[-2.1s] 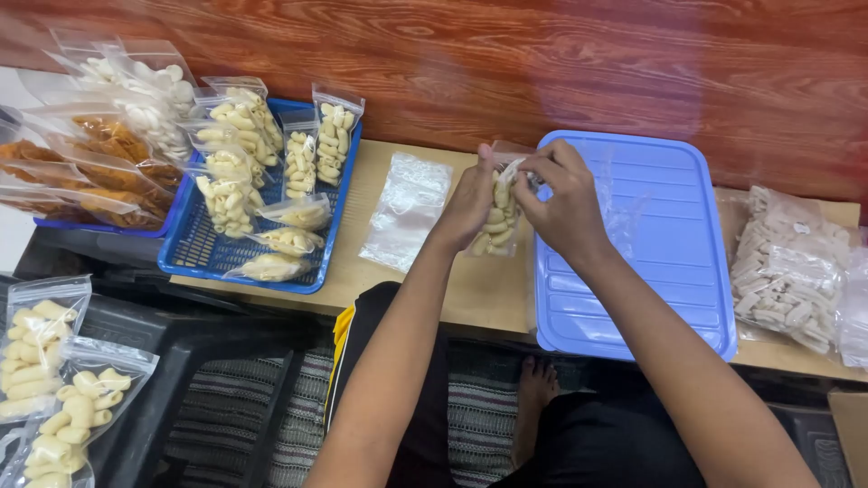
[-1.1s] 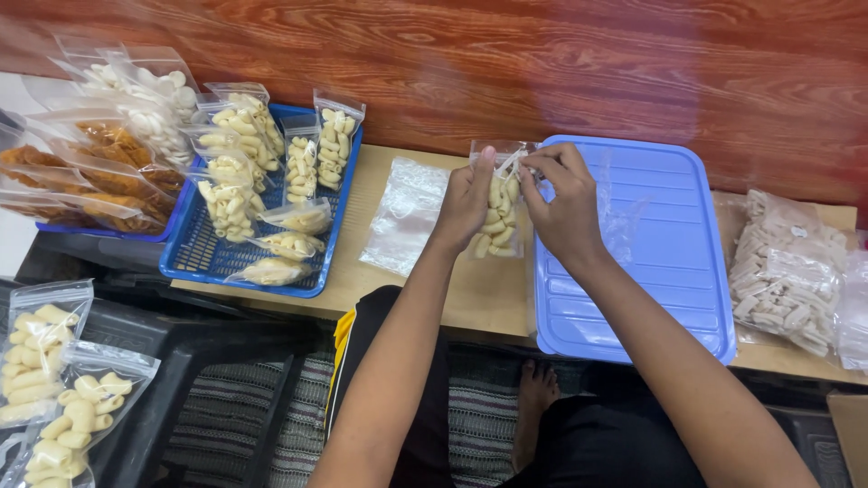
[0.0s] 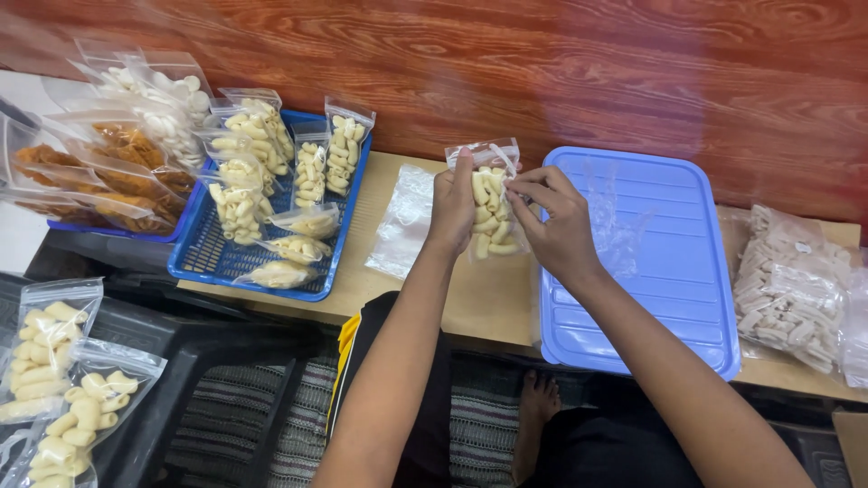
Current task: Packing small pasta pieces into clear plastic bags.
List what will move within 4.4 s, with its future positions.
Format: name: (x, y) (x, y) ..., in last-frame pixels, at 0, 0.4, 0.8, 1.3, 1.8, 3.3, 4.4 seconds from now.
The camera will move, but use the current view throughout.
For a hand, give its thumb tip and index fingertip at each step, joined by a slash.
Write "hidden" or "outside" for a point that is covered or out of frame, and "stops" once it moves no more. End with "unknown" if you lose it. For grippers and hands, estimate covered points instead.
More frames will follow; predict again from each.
clear zip bag of pasta: (491, 205) (481, 203) (471, 196) (463, 193) (452, 188) (502, 215) (503, 219)
crumpled white tissue: (509, 168) (501, 187) (494, 212) (488, 214) (484, 221) (530, 170) (540, 175)
left hand: (470, 148)/(489, 189) (459, 138)/(490, 168) (442, 142)/(486, 154) (433, 139)/(477, 145) (415, 141)/(460, 140) (484, 157)/(502, 206) (487, 160)/(501, 211)
right hand: (512, 190)/(505, 186) (501, 208)/(493, 200) (494, 217)/(488, 212) (492, 216)/(484, 213) (492, 223)/(484, 223) (532, 172)/(530, 169) (542, 177)/(538, 174)

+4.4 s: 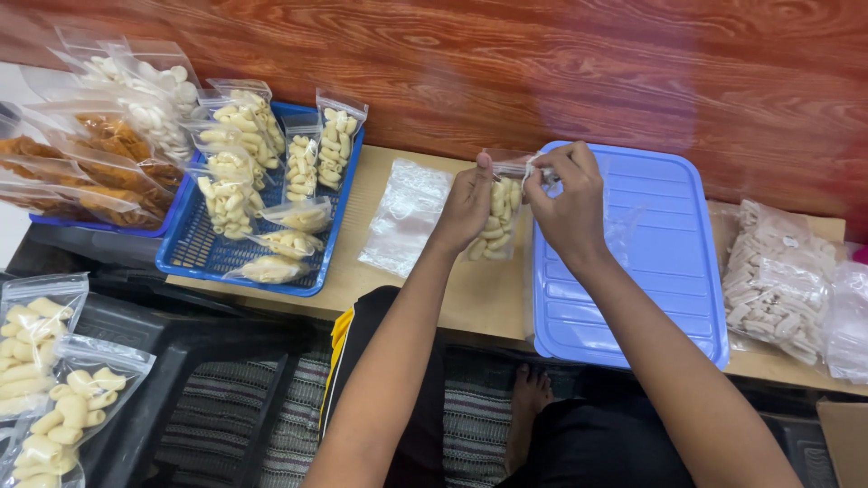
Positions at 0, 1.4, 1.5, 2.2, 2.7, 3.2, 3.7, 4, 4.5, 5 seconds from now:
clear zip bag of pasta: (498, 213) (473, 190) (466, 186) (486, 209) (492, 207) (491, 209) (469, 189) (456, 184) stops
crumpled white tissue: (534, 169) (469, 217) (463, 230) (492, 178) (505, 174) (502, 180) (485, 199) (480, 206) stops
left hand: (482, 154)/(496, 206) (435, 131)/(483, 149) (424, 130)/(470, 147) (467, 131)/(512, 168) (487, 129)/(521, 178) (481, 122)/(512, 164) (423, 123)/(471, 140) (402, 129)/(452, 136) (394, 133)/(444, 130) (394, 134)/(449, 133)
right hand: (536, 171)/(533, 168) (479, 230)/(473, 230) (475, 249)/(472, 254) (495, 191)/(490, 185) (519, 176)/(514, 177) (509, 185)/(499, 182) (489, 202)/(483, 199) (489, 212)/(480, 208) (489, 212)/(478, 210) (492, 214)/(484, 214)

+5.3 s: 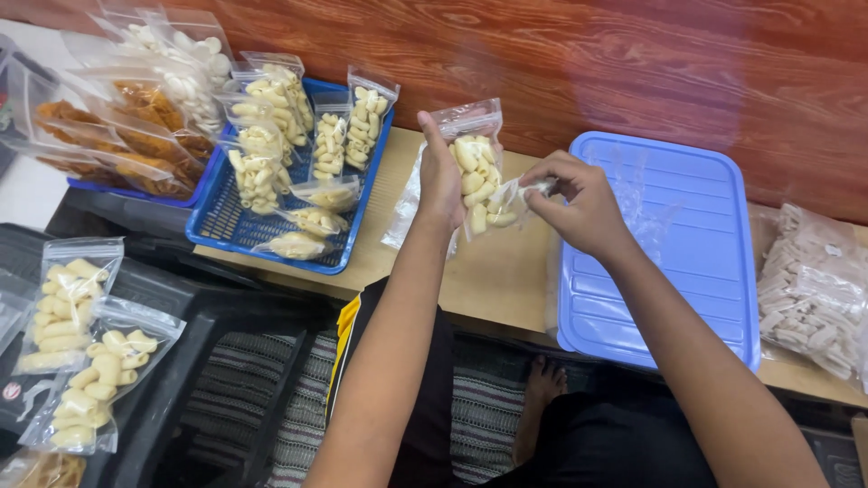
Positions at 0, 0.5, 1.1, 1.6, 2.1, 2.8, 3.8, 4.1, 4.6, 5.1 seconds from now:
clear zip bag of pasta: (477, 174) (443, 183) (243, 101) (241, 119) (241, 128) (269, 123) (219, 99) (248, 105) (277, 123) (264, 115)
crumpled white tissue: (518, 194) (515, 182) hidden hidden hidden hidden hidden (379, 156) (412, 144) (395, 138)
clear zip bag of pasta: (365, 122) (365, 122) (350, 119) (361, 139) (362, 139) (333, 119) (308, 106) stops
clear zip bag of pasta: (328, 144) (328, 144) (328, 144) (328, 144) (328, 144) (328, 144) (302, 152) (290, 158) (266, 147) (266, 147)
left hand: (425, 106)/(477, 124) (460, 129)/(454, 129) (225, 81)/(234, 83) (242, 93)/(235, 96) (243, 97)/(238, 98) (269, 96)/(264, 94) (211, 78)/(203, 71) (241, 80)/(237, 75) (280, 99)/(278, 92) (255, 91)/(258, 91)
right hand: (530, 195)/(521, 183) (515, 173)/(494, 163) (371, 105)/(372, 106) (339, 114)/(339, 93) (358, 107)/(350, 90) (353, 115)/(356, 120) (349, 158)/(349, 160) (355, 175)/(345, 172) (382, 99)/(401, 123) (374, 101)/(369, 102)

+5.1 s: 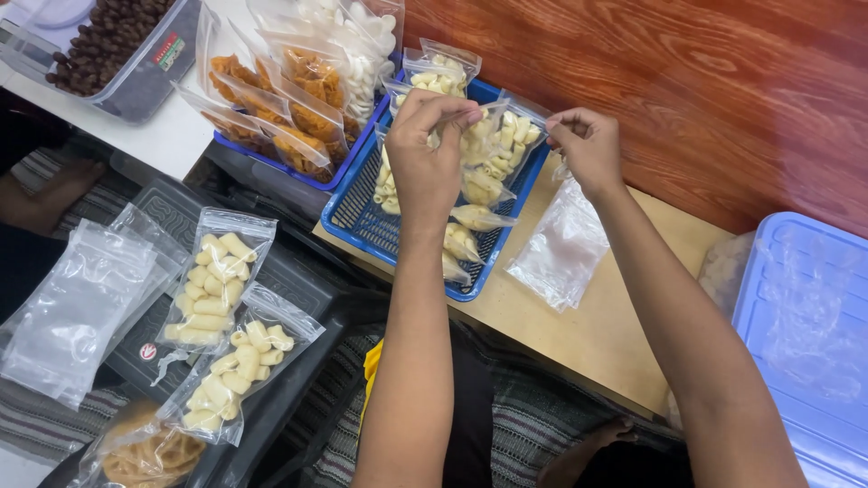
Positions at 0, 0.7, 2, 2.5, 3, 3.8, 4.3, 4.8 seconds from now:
clear zip bag of pasta: (477, 138) (499, 116) (505, 153) (507, 147) (509, 143) (500, 148) stops
crumpled white tissue: (559, 168) (534, 200) hidden hidden hidden hidden hidden hidden
clear zip bag of pasta: (517, 137) (519, 110) (525, 134) (527, 130) (526, 129) (518, 123) stops
clear zip bag of pasta: (484, 186) (484, 186) hidden hidden hidden (457, 185) (461, 171) (472, 181)
left hand: (474, 109)/(479, 111) (502, 77)/(508, 78) (487, 116)/(507, 122) (495, 119)/(500, 130) (500, 124)/(511, 134) (421, 195)/(458, 188) (431, 188)/(456, 178) (461, 165)/(475, 163)
right hand: (548, 123)/(543, 124) (508, 194)/(503, 193) (524, 155)/(525, 159) (516, 143)/(514, 147) (517, 142)/(514, 139) (530, 138)/(530, 138) stops

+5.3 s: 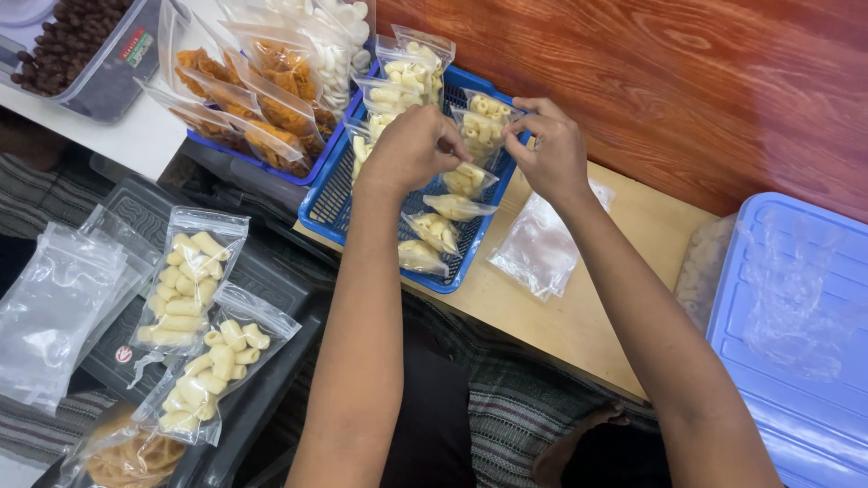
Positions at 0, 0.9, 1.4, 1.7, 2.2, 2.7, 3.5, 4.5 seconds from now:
clear zip bag of pasta: (480, 136) (471, 144) (466, 143) (470, 147) stops
crumpled white tissue: hidden (529, 153) (525, 155) (524, 158) (526, 160) (524, 129) hidden (489, 122)
clear zip bag of pasta: (490, 110) (485, 126) (481, 127) stops
left hand: (458, 165)/(471, 160) (459, 177)/(469, 172) (461, 230)/(480, 166) (416, 197)/(467, 162) (469, 208)/(479, 162) (390, 147)/(381, 105) (416, 167)/(363, 118) (344, 97)/(354, 114)
right hand: (505, 132)/(506, 133) (487, 153)/(495, 142) (484, 160)/(489, 143) (484, 166)/(485, 149) (488, 172)/(484, 146) (474, 123)/(475, 115) (428, 133)/(430, 129) (442, 110)/(443, 100)

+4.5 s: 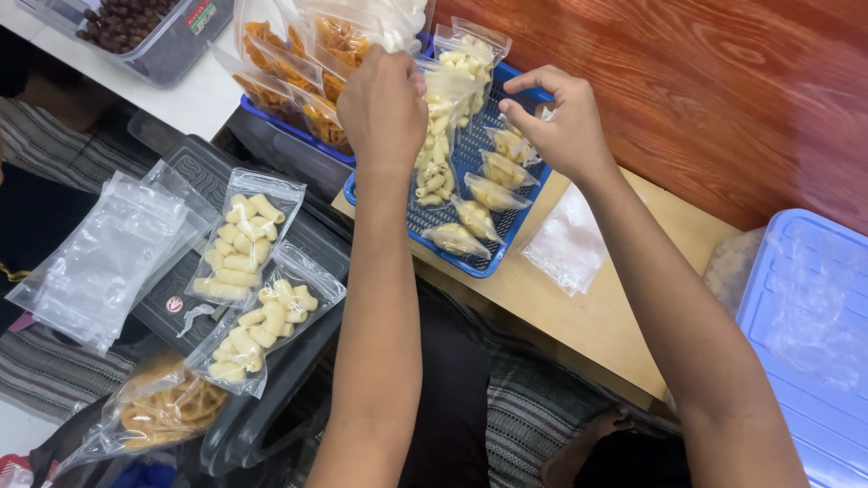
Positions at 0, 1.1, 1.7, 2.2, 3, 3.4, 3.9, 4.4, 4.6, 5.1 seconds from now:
crumpled white tissue: (547, 115) (762, 257) (812, 222) (818, 213) (828, 226) (829, 230) (825, 235) (777, 225) (812, 232) (801, 237)
clear zip bag of pasta: (438, 115) (722, 196) (733, 244) (741, 254) (736, 255) (741, 257) (743, 259) (715, 290) (723, 266) (717, 261)
left hand: (407, 80)/(416, 97) (751, 223)/(738, 186) (800, 259)/(780, 223) (792, 268)/(794, 242) (785, 273)/(786, 245) (790, 275)/(797, 246) (798, 273)/(811, 244) (768, 268)/(786, 246) (768, 271)/(783, 246) (754, 270)/(771, 245)
right hand: (503, 100)/(504, 91) (723, 245)/(742, 217) (793, 227)/(829, 212) (797, 219)/(815, 213) (808, 219)/(829, 225) (809, 222)/(830, 224) (816, 226)/(829, 225) (762, 227)/(776, 223) (794, 228)/(816, 230) (791, 235)/(802, 231)

